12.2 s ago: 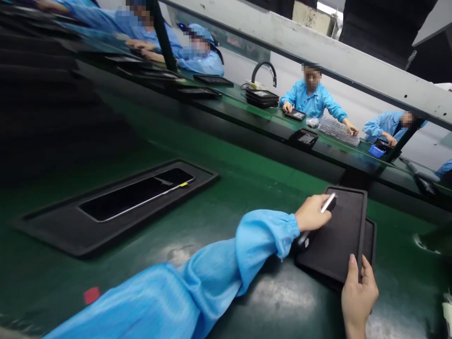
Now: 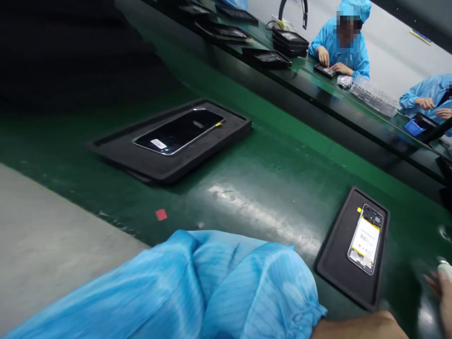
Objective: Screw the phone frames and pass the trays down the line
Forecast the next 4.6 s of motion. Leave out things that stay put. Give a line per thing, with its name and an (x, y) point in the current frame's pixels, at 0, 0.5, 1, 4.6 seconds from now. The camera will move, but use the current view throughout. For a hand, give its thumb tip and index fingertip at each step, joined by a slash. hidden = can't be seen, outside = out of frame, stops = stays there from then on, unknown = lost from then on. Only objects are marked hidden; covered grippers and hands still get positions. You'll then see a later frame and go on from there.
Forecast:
phone frame with white battery and yellow tab: (366, 238) (366, 238) (370, 233) (220, 108)

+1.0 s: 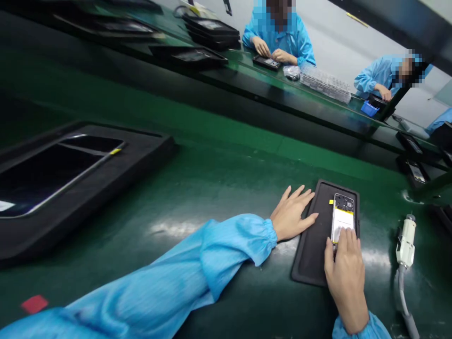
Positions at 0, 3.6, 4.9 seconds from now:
phone frame with white battery and yellow tab: (343, 221) (102, 128) (102, 128)
phone frame with white battery and yellow tab: hidden (408, 168) (354, 172)
black foam tray: hidden (407, 172) (353, 187)
left hand: (317, 215)/(315, 193) (266, 202)/(266, 182) (331, 195)/(322, 176)
right hand: (332, 242)/(342, 228) (318, 226)/(317, 213) (345, 218)/(343, 217)

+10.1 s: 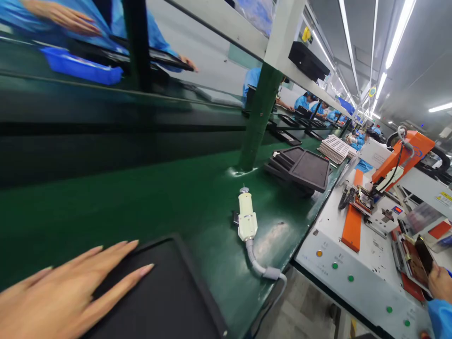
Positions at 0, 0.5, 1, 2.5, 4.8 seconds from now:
phone frame with white battery and yellow tab: (425, 257) (325, 233) hidden outside outside
white corded electric screwdriver: (246, 215) (246, 215) (246, 215) (239, 254) (168, 321)
right hand: (437, 264)/(433, 273) (344, 259)/(339, 249) (240, 274)/(233, 259) unknown

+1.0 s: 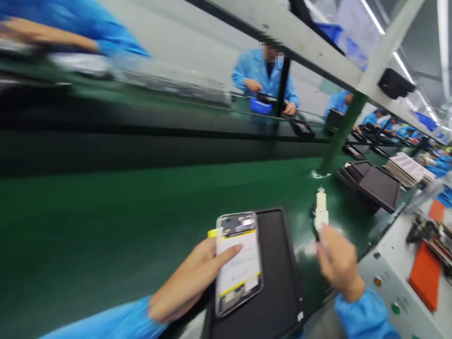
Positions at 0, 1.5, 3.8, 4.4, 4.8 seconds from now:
white corded electric screwdriver: (321, 211) (332, 233) (306, 254) (268, 304) (332, 231)

